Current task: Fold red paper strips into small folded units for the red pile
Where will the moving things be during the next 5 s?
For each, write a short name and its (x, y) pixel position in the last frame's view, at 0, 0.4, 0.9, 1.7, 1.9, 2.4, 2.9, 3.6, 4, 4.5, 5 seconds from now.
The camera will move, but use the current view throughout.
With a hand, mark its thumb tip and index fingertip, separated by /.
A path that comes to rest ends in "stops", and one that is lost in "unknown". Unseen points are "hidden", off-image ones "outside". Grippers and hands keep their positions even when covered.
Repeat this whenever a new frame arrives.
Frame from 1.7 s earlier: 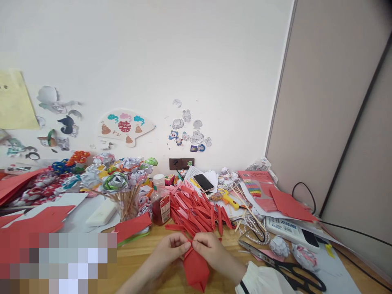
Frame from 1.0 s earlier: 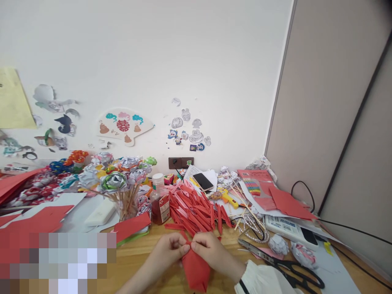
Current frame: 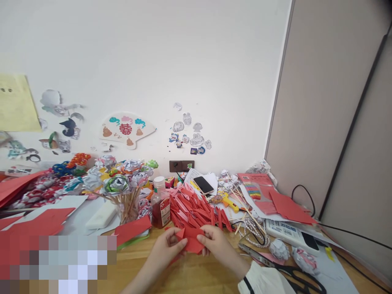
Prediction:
red paper piece with folded corners: (192, 240) (190, 236) (190, 236) (192, 242) (193, 247) (192, 248) (193, 254) (189, 241) (191, 254) (189, 247) (189, 240)
left hand: (190, 239)/(185, 238) (184, 231)/(182, 236) (183, 232)/(186, 228) (188, 236)/(188, 237) (193, 241)/(191, 239) (192, 240)/(191, 242) (193, 245)/(190, 251) (185, 234)/(180, 241) (191, 247)/(184, 257) (192, 242)/(190, 248) (186, 233)/(183, 239)
right hand: (197, 235)/(197, 241) (200, 231)/(196, 232) (201, 229)/(198, 225) (202, 232)/(196, 231) (197, 238)/(193, 240) (195, 241)/(192, 240) (192, 247)/(192, 248) (204, 229)/(203, 236) (197, 243)/(197, 242) (193, 246)/(191, 236) (193, 250)/(194, 246)

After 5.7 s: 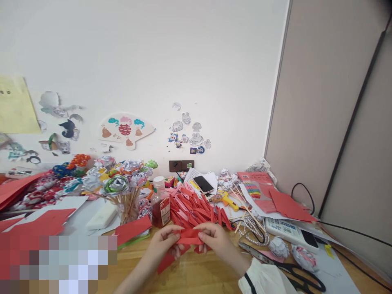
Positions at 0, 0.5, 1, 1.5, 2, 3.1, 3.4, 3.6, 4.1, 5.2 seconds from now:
red paper piece with folded corners: (189, 237) (189, 236) (190, 238) (190, 237) (191, 244) (191, 250) (190, 245) (191, 243) (189, 243) (188, 237)
left hand: (183, 233)/(185, 232) (182, 233)/(184, 229) (188, 235)/(185, 247) (183, 234)/(187, 231) (190, 238)/(187, 241) (192, 243)/(188, 248) (190, 240)/(185, 244) (190, 240)/(186, 244) (188, 241)/(186, 240) (183, 231)/(181, 230)
right hand: (198, 234)/(193, 230) (199, 232)/(194, 230) (198, 235)/(193, 232) (201, 232)/(194, 232) (198, 241)/(191, 237) (194, 244)/(194, 248) (195, 243)/(194, 245) (192, 247)/(192, 247) (195, 241)/(190, 239) (198, 236)/(200, 247)

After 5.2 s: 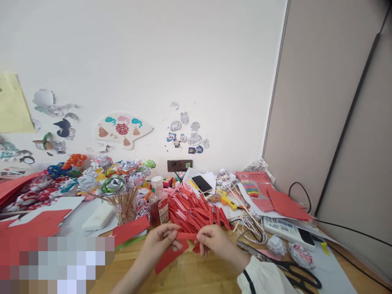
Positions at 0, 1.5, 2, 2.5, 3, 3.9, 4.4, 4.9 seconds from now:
rectangular red paper strip: (170, 257) (170, 259) (182, 234) (178, 241) (183, 240) (184, 238) (188, 253) (188, 256)
left hand: (181, 231)/(180, 229) (177, 244)/(178, 249) (182, 234)/(180, 232) (164, 217)/(182, 218) (177, 225)/(190, 237) (187, 237)/(182, 233) (191, 246)/(191, 246) (196, 249)/(194, 252)
right hand: (197, 236)/(198, 247) (204, 229)/(200, 228) (195, 232)/(194, 235) (191, 243)/(187, 242) (199, 235)/(192, 234) (187, 254)/(187, 255) (193, 239)/(192, 227) (191, 235)/(195, 235)

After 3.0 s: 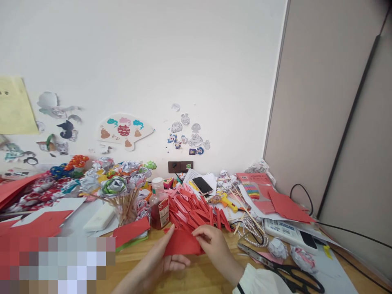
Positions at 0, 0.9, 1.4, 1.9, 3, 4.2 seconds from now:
rectangular red paper strip: (183, 242) (184, 240) (189, 256) (188, 258) (187, 262) (188, 251)
left hand: (177, 226)/(190, 239) (187, 238)/(183, 235) (192, 248)/(192, 248) (196, 251)/(195, 254) (198, 251)/(195, 257) (195, 247)/(193, 259)
right hand: (199, 237)/(192, 236) (188, 256)/(187, 257) (194, 241)/(192, 229) (192, 237)/(195, 236) (193, 235)/(197, 232) (190, 243)/(192, 240)

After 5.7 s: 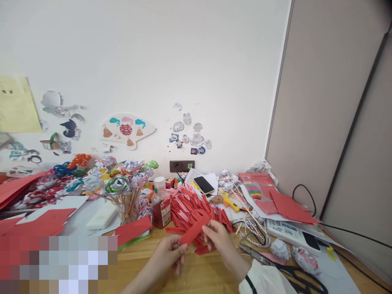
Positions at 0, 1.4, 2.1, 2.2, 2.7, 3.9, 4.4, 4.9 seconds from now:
rectangular red paper strip: (194, 231) (198, 233) (197, 232) (197, 233) (196, 235) (197, 244) (196, 236) (194, 235)
left hand: (192, 244)/(186, 251) (188, 244)/(186, 248) (188, 244)/(185, 253) (189, 245)/(185, 253) (189, 246)/(186, 253) (188, 256)/(185, 251) (190, 247)/(185, 240) (190, 241)/(187, 237)
right hand: (201, 227)/(204, 234) (194, 237)/(193, 243) (189, 246)/(189, 249) (188, 250)/(187, 251) (187, 252)/(187, 255) (205, 223)/(204, 237) (198, 231)/(197, 243) (186, 256)/(188, 267)

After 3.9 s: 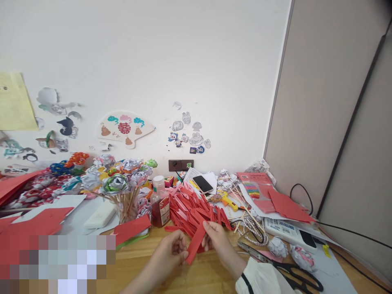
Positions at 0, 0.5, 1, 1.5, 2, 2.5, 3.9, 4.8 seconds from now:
rectangular red paper strip: (196, 243) (194, 234) (193, 234) (184, 252) (183, 252) (185, 250) (179, 269) (192, 270)
left hand: (187, 254)/(184, 249) (189, 245)/(184, 239) (189, 239)/(186, 235) (189, 236)/(194, 241) (193, 240)/(192, 241) (191, 242)/(189, 245) (194, 250)/(192, 253) (194, 240)/(191, 255)
right hand: (204, 221)/(203, 236) (197, 230)/(196, 242) (185, 255)/(187, 266) (182, 273)/(186, 289) (196, 231)/(196, 244) (194, 235)/(195, 247) (190, 250)/(200, 260) (195, 247)/(202, 254)

